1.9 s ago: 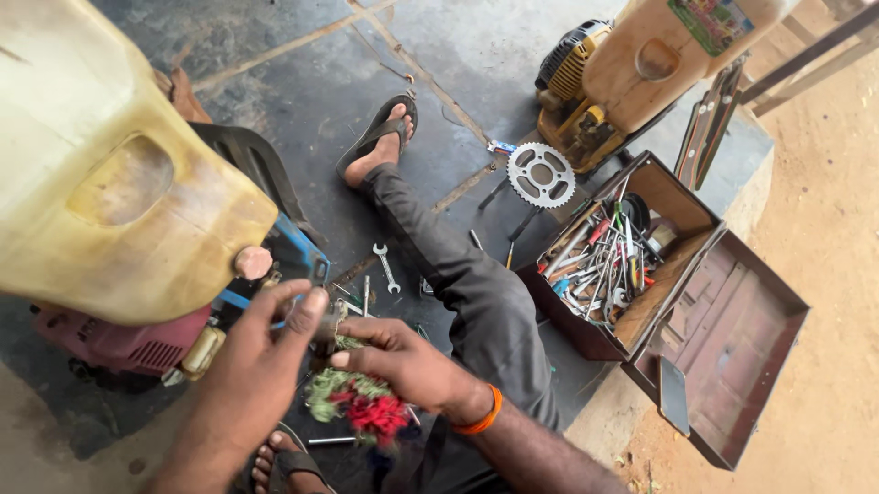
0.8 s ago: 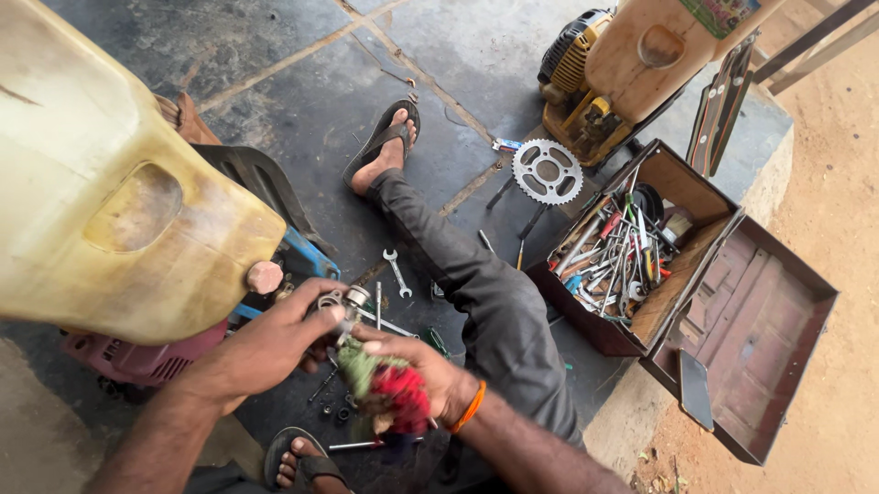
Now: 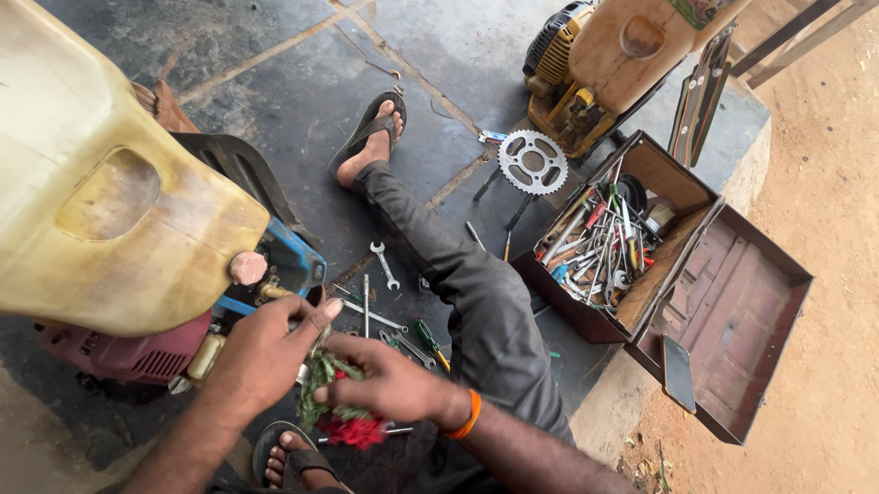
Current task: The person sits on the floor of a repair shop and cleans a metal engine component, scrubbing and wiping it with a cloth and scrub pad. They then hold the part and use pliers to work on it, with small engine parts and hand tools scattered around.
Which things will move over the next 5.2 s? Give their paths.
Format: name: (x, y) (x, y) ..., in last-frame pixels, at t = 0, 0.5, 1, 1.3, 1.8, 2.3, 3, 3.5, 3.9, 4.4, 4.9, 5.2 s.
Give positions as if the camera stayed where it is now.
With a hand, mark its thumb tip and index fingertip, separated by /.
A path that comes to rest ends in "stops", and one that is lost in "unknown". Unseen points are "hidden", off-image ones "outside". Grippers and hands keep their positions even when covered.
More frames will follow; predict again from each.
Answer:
metal engine component with flange and silver cap: (315, 318) (306, 331) (335, 315) (330, 295) (252, 271) (292, 293) (321, 295) (317, 283) (290, 277) (345, 279) (365, 277) (360, 278)
green and red cleaning rag: (342, 405) (357, 353) (351, 368) (385, 368) (395, 338) (387, 338) (338, 336) (394, 368) (415, 268) (387, 240) (383, 210) (384, 228)
left hand: (339, 306)/(314, 328) (305, 280)/(307, 331) (327, 290)/(336, 320) (343, 304)/(351, 280) (240, 259)/(256, 242) (289, 274)/(296, 270) (336, 293)/(327, 291) (339, 287)/(328, 273) (301, 238)/(313, 256) (305, 221)/(343, 215) (401, 267)/(405, 269) (393, 262)/(394, 271)
right hand: (328, 393)/(306, 349) (343, 396)/(325, 365) (354, 375)/(336, 349) (372, 328)/(332, 317) (398, 293)/(366, 306) (376, 316)/(381, 289) (351, 347)/(325, 322) (391, 314)/(370, 317) (430, 239)/(393, 243) (386, 241)/(373, 195) (374, 212)/(375, 218) (398, 239)/(374, 218)

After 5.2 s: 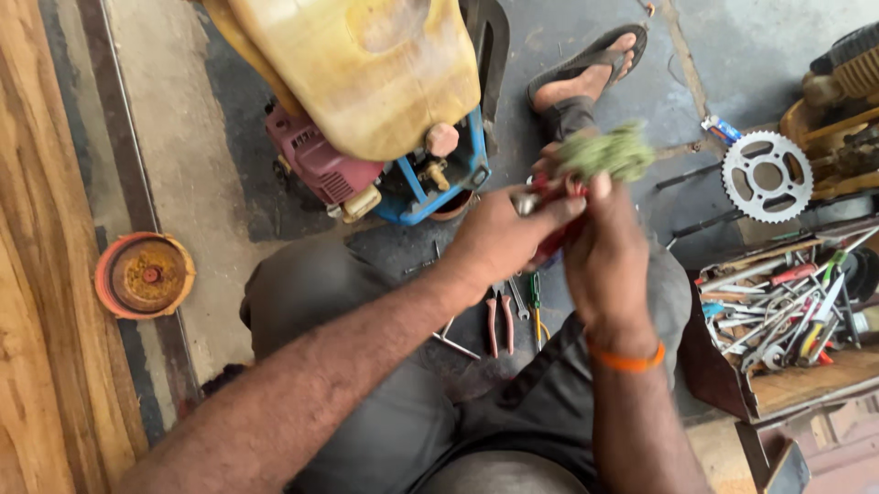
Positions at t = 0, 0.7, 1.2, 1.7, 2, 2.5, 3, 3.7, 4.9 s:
metal engine component with flange and silver cap: (530, 206) (501, 223) (501, 207) (524, 232) (505, 189) (515, 202) (507, 160) (472, 175) (454, 213)
green and red cleaning rag: (591, 167) (617, 249) (562, 199) (602, 180) (608, 222) (467, 189) (478, 177) (425, 204) (428, 271)
left hand: (576, 207)/(563, 216) (533, 179)/(543, 191) (530, 196)/(536, 151) (539, 226)/(568, 217) (472, 107)/(531, 160) (414, 104)/(510, 157) (452, 107)/(526, 150) (372, 72)/(457, 119) (437, 138)/(484, 203)
right hand: (602, 186)/(583, 153) (653, 236)/(634, 230) (579, 248)/(575, 196) (619, 182)/(596, 184) (629, 209)/(620, 194) (434, 271)/(474, 185) (481, 216)/(480, 176) (441, 260)/(422, 191) (443, 307)/(431, 266)

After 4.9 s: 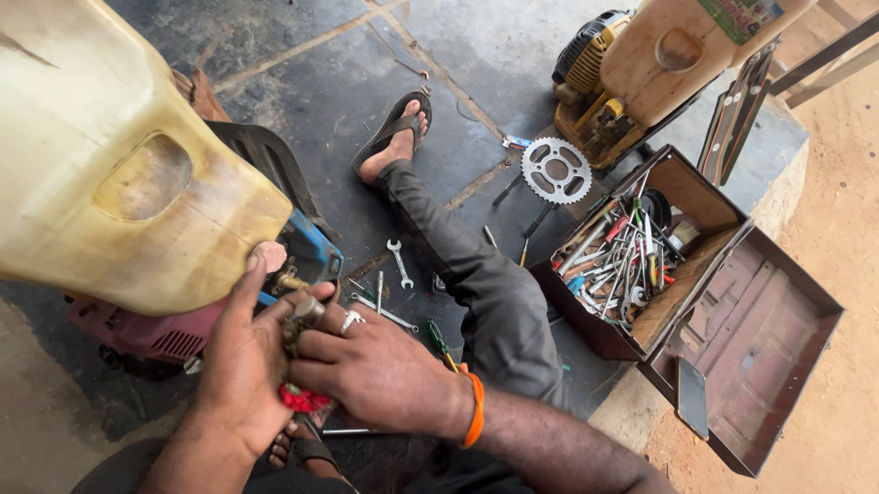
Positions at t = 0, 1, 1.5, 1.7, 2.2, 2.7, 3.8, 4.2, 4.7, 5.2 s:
metal engine component with flange and silver cap: (304, 317) (327, 307) (338, 302) (328, 330) (352, 367) (339, 344) hidden hidden hidden (375, 366)
green and red cleaning rag: (298, 384) hidden (395, 288) (423, 266) hidden (187, 330) (166, 385) (60, 324) (66, 376) (306, 335)
left hand: (252, 261)/(331, 293) (375, 284)/(381, 271) (371, 298)/(355, 272) (317, 259)/(345, 277) (338, 274)/(363, 277) (294, 257)/(327, 271) (359, 273)/(336, 250) (301, 242)/(311, 258) (299, 253)/(299, 262) (393, 282)/(422, 302)
right hand: (329, 410)/(299, 379) (369, 291)/(352, 315) (434, 244)/(433, 234) (521, 233)/(482, 202) (368, 345)/(344, 309) (363, 330)/(390, 277) (371, 357)/(354, 293) (366, 344)/(343, 300) (357, 395)/(331, 350) (438, 288)/(428, 268)

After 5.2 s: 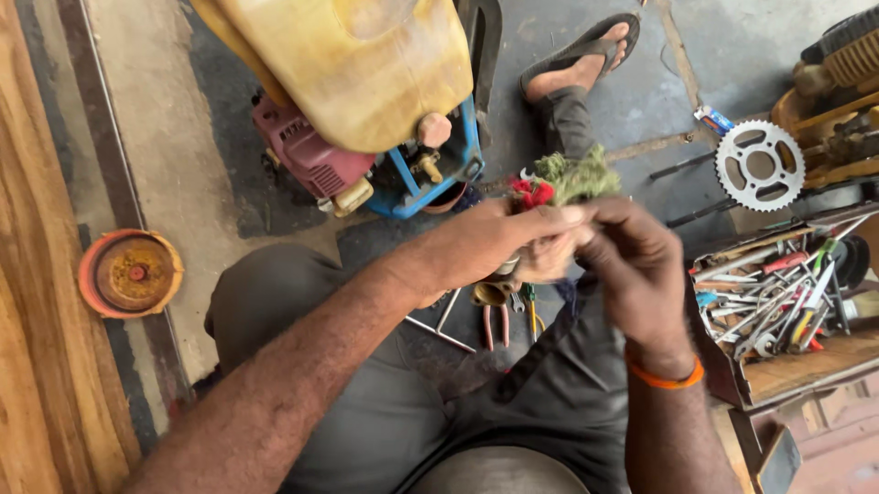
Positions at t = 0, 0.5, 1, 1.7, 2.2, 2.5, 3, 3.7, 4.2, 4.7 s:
metal engine component with flange and silver cap: (497, 281) (471, 204) (472, 200) (481, 195) (468, 187) (478, 188) (480, 213) (503, 243) (511, 245) (495, 190)
green and red cleaning rag: (560, 203) (552, 231) (522, 272) (496, 284) stops
left hand: (561, 206)/(567, 241) (471, 125)/(492, 174) (478, 148)/(493, 175) (473, 140)/(502, 179) (459, 140)/(496, 163) (478, 150)/(499, 164) (476, 162)/(474, 201) (510, 191)/(478, 217) (519, 212)/(498, 208) (518, 189)/(493, 197)
right hand: (584, 236)/(584, 211) (573, 202)/(554, 211) (506, 282)/(523, 276) (480, 263)/(465, 240) (473, 249)/(473, 238) (490, 262)/(492, 263) (498, 197)/(479, 220) (518, 224)/(506, 258) (529, 232)/(515, 259) (497, 207)/(494, 228)

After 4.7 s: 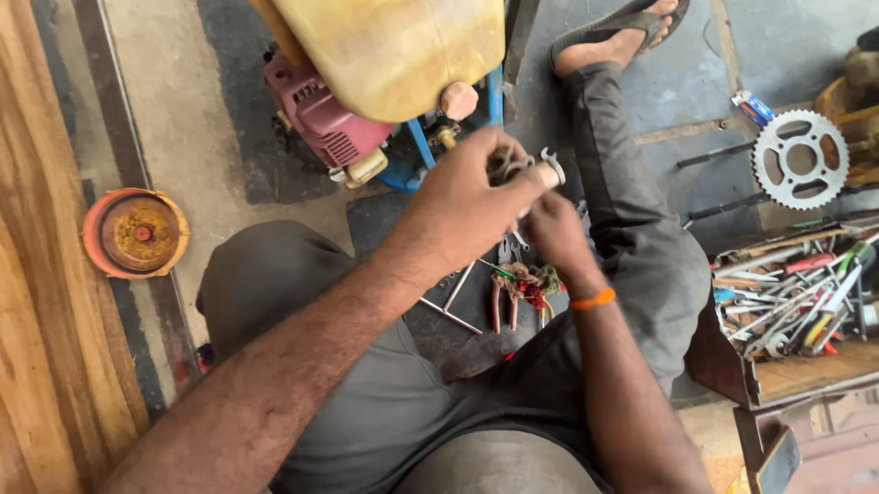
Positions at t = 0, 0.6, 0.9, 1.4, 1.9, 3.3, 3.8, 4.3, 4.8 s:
metal engine component with flange and silver cap: (522, 172) (509, 160) (501, 120) (486, 138) (483, 141) (511, 164) (517, 166) (520, 168) (507, 174)
green and red cleaning rag: (533, 283) (567, 264) (575, 265) stops
pink-handled pliers: (504, 291) (504, 291) (498, 304) (505, 271) (521, 230) (528, 250) (528, 256) (526, 255) (520, 251)
left hand: (548, 173)/(518, 180) (539, 162)/(510, 153) (524, 107)/(501, 105) (502, 90)/(488, 120) (517, 107)/(486, 104) (555, 153)/(520, 137) (571, 155)/(516, 133) (551, 119)/(509, 170) (541, 136)/(498, 184)
right hand: (517, 188)/(512, 210) (498, 246)/(507, 246) (474, 285)/(504, 248) (482, 237)/(490, 254) (523, 246)/(510, 251) (515, 265)/(499, 247) (497, 260)/(489, 223) (509, 251)/(517, 214) (498, 231)/(507, 195)

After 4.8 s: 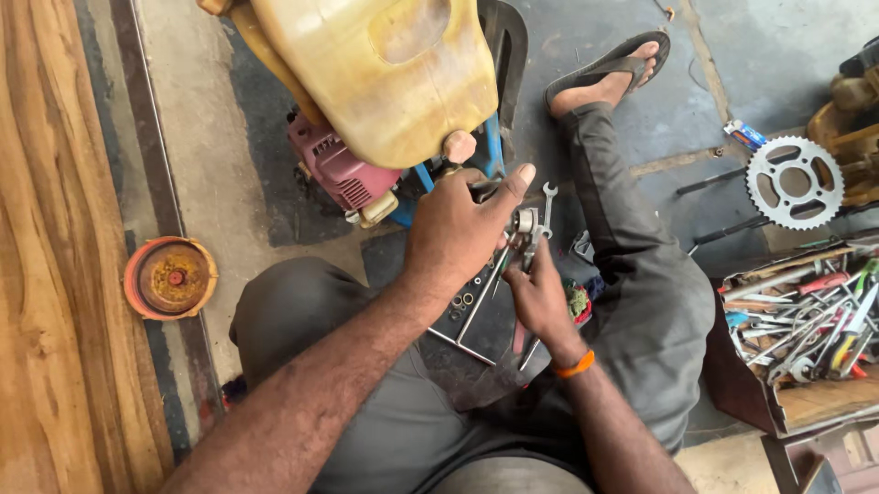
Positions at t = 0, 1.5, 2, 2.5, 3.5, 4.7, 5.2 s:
metal engine component with flange and silver cap: (505, 209) (512, 225) (507, 232) (510, 237) (510, 232) stops
pink-handled pliers: (526, 281) (521, 316) stops
left hand: (533, 174)/(498, 218) (541, 190)/(499, 221) (534, 199)/(491, 226) (538, 207)/(497, 224) (538, 201)/(495, 212) (547, 205)/(512, 217) (546, 204)/(511, 223)
right hand: (504, 263)/(511, 228) (538, 264)/(538, 239) (526, 268)/(528, 247) (535, 246)/(517, 259) (525, 267)/(524, 246) (539, 246)/(514, 255) (551, 241)/(516, 248)

